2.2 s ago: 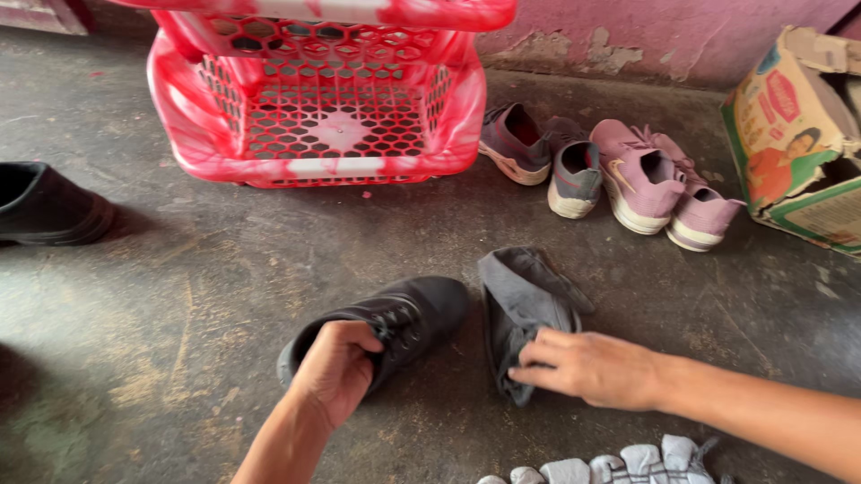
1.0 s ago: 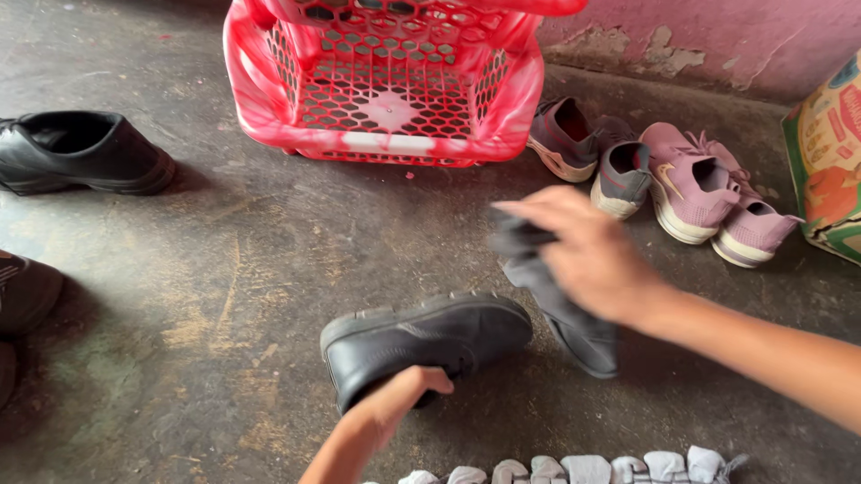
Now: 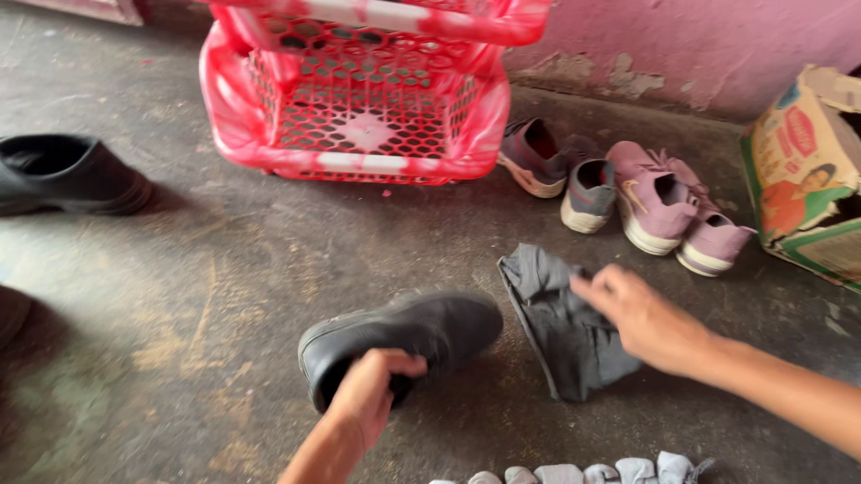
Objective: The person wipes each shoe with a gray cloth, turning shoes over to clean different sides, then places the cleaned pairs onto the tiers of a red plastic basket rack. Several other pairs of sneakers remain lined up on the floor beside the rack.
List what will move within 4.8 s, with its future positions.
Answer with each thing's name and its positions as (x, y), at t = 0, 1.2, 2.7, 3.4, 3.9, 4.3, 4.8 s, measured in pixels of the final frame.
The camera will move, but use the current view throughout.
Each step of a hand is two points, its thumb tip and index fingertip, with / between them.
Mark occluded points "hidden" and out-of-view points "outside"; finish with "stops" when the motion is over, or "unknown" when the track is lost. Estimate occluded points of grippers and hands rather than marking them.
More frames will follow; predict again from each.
black lace-up leather shoe: (401, 343) (475, 310) (397, 267) (430, 274) (397, 317) (377, 332) (376, 314)
gray cloth: (565, 323) (560, 315) (551, 318) (471, 337) (506, 317) (489, 342) (523, 328)
left hand: (417, 360)/(423, 351) (480, 358)/(455, 328) (329, 258)/(349, 248) (377, 245)/(403, 246) (374, 249)/(383, 285) (349, 263)/(366, 298) (335, 312)/(358, 305)
right hand: (619, 314)/(565, 277) (590, 304)/(571, 261) (598, 325)/(559, 313) (525, 355)/(471, 356) (492, 304)/(463, 271) (473, 301)/(427, 280) (531, 275)/(514, 245)

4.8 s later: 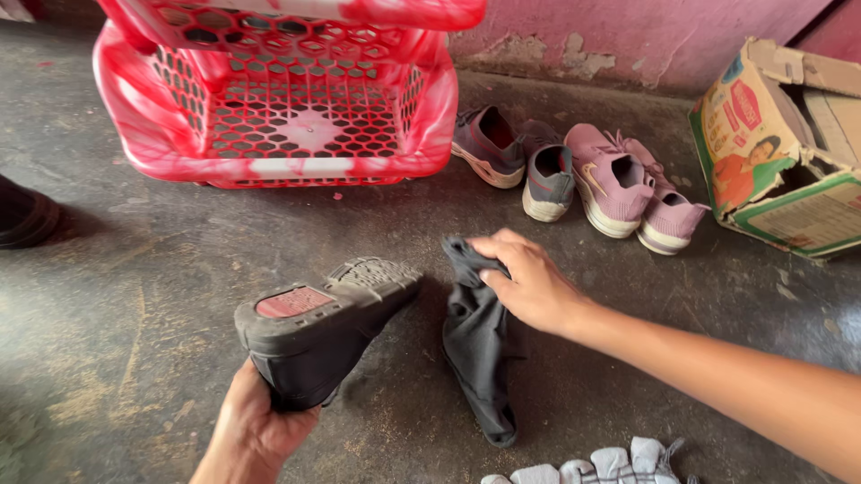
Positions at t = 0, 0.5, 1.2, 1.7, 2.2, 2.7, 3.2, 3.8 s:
black lace-up leather shoe: (323, 329) (312, 325) (388, 229) outside outside outside outside outside
gray cloth: (478, 333) (430, 384) (577, 379) hidden hidden hidden hidden hidden
left hand: (278, 330)/(304, 319) (278, 336)/(300, 320) (529, 173)/(484, 123) unknown
right hand: (486, 273)/(466, 243) (395, 342)/(355, 316) (535, 105)/(432, 208) outside outside outside outside (258, 28)/outside

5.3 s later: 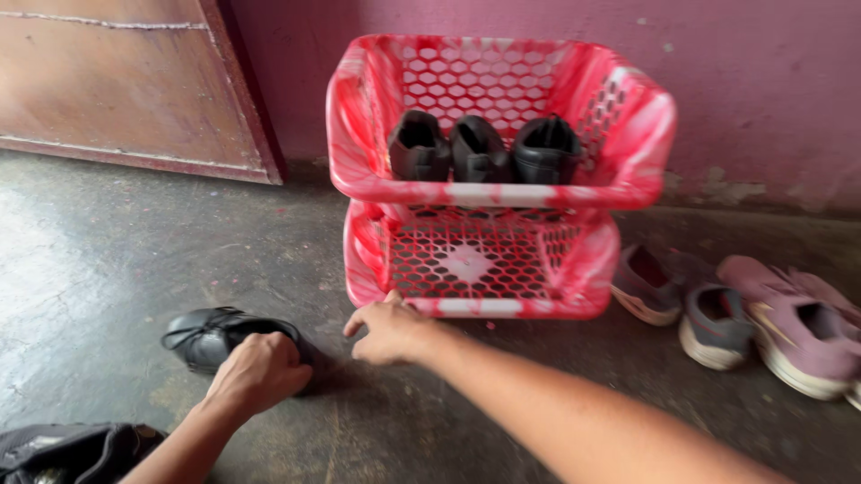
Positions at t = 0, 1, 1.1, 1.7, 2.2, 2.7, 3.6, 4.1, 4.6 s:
black lace-up leather shoe: (231, 342) (572, 458) (576, 458) (576, 457) (558, 448) (663, 451) (750, 396) (574, 414) (689, 443)
gray cloth: hidden outside outside outside (728, 433) (783, 450) outside outside (737, 478)
left hand: (301, 370)/(288, 374) (490, 475)/(499, 461) (507, 457)/(505, 437) (557, 419)/(551, 437) (534, 416)/(564, 425) (549, 418)/(629, 412) (651, 424)/(662, 397) (622, 480)/(606, 470) (684, 449)/(685, 393)
right hand: (354, 355)/(345, 328) outside/(632, 450) outside/(633, 448) (710, 464)/(720, 453) (765, 365)/(747, 363) (772, 366)/(752, 332) (719, 477)/(691, 451) (698, 427)/(658, 393) (810, 454)/(751, 412)

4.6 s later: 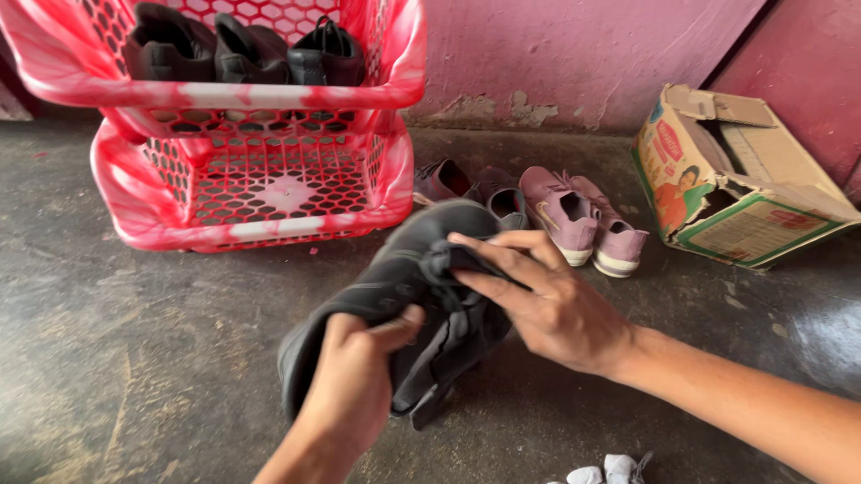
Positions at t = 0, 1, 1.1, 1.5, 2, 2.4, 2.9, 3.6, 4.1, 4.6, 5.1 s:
black lace-up leather shoe: (383, 298) (383, 293) (392, 302) (330, 343) (354, 335) (393, 399) (427, 345) (372, 355) (385, 323) (389, 355) (337, 314)
gray cloth: (455, 329) (463, 309) (469, 372) (441, 374) (461, 349) (417, 327) (506, 366) (367, 336) (451, 299) (428, 396) (418, 411)
left hand: (418, 318)/(428, 273) (323, 302)/(369, 253) (328, 307)/(366, 269) (334, 332)/(342, 326) (351, 383)/(348, 372) (358, 282)/(368, 328) (394, 281)/(422, 305) (314, 304)/(356, 295) (328, 281)/(363, 284) (337, 298)/(379, 299) (276, 284)/(318, 270)
right hand: (507, 297)/(460, 271) (483, 254)/(446, 206) (448, 277)/(396, 241) (462, 348)/(421, 317) (462, 310)/(452, 308) (443, 343)/(434, 312) (519, 265)/(498, 250) (391, 371)/(362, 325) (487, 292)/(462, 248) (369, 286)/(369, 287) (449, 385)/(407, 356)

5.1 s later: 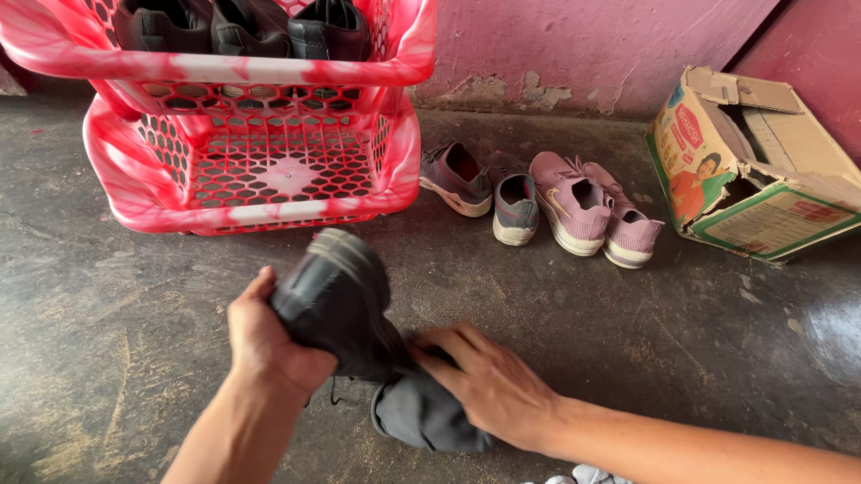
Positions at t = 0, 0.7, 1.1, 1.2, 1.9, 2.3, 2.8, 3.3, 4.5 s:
black lace-up leather shoe: (339, 302) (311, 288) (309, 297) (328, 296) (378, 370) (393, 374) (358, 397) (378, 389) (315, 348)
gray cloth: (424, 406) (315, 325) (410, 388) (417, 391) (475, 361) (493, 379) (460, 331) (480, 347) (404, 337)
left hand: (275, 270)/(320, 256) (245, 265)/(272, 254) (235, 288)/(267, 269) (260, 257)/(283, 251) (308, 419)/(321, 391) (394, 356)/(381, 359) (419, 428)/(420, 411) (422, 422)/(422, 393) (228, 353)/(298, 343)
right hand: (457, 379)/(413, 349) (312, 306)/(295, 295) (422, 402)/(408, 398) (443, 392)/(417, 388) (421, 432)/(386, 429) (524, 376)/(493, 373) (352, 357)/(317, 358) (497, 392)/(447, 383) (375, 305)/(351, 281)

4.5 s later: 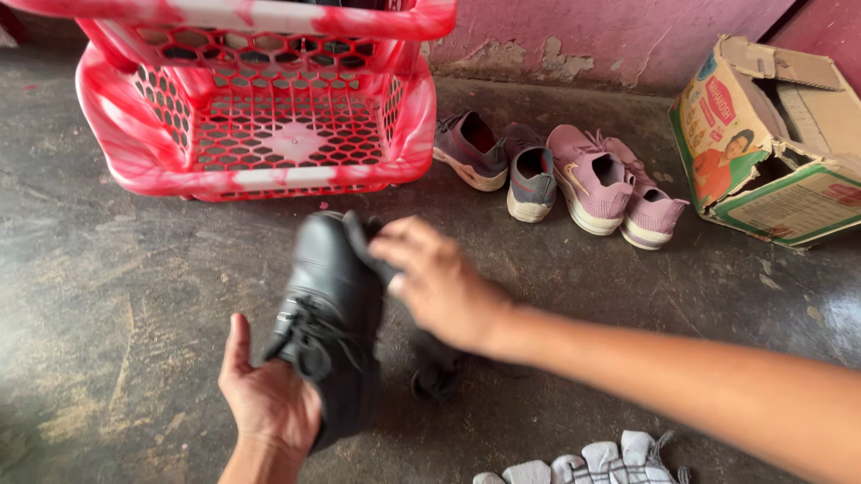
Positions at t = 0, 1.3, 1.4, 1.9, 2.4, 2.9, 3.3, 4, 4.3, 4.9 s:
black lace-up leather shoe: (330, 323) (378, 325) (388, 350) (357, 361) (387, 359) (374, 369) (399, 353) (402, 307) (405, 312) (385, 320)
gray cloth: (424, 316) (499, 267) (486, 246) (449, 297) (486, 270) (436, 287) (522, 286) (447, 329) (462, 262) (419, 229)
left hand: (242, 323)/(312, 317) (392, 345)/(401, 334) (413, 373)/(419, 358) (413, 397)/(414, 380) (420, 404)/(415, 379) (414, 409)/(413, 368) (421, 378)/(422, 368) (333, 295)/(378, 299) (336, 302)/(376, 304) (311, 307)/(355, 307)
right hand: (395, 282)/(371, 256) (517, 252)/(514, 221) (509, 226)/(507, 190) (450, 361)/(404, 337) (434, 301)/(375, 290) (487, 355)/(429, 343) (586, 282)/(547, 259) (478, 330)/(427, 290) (475, 250)/(448, 208) (416, 226)/(416, 215)

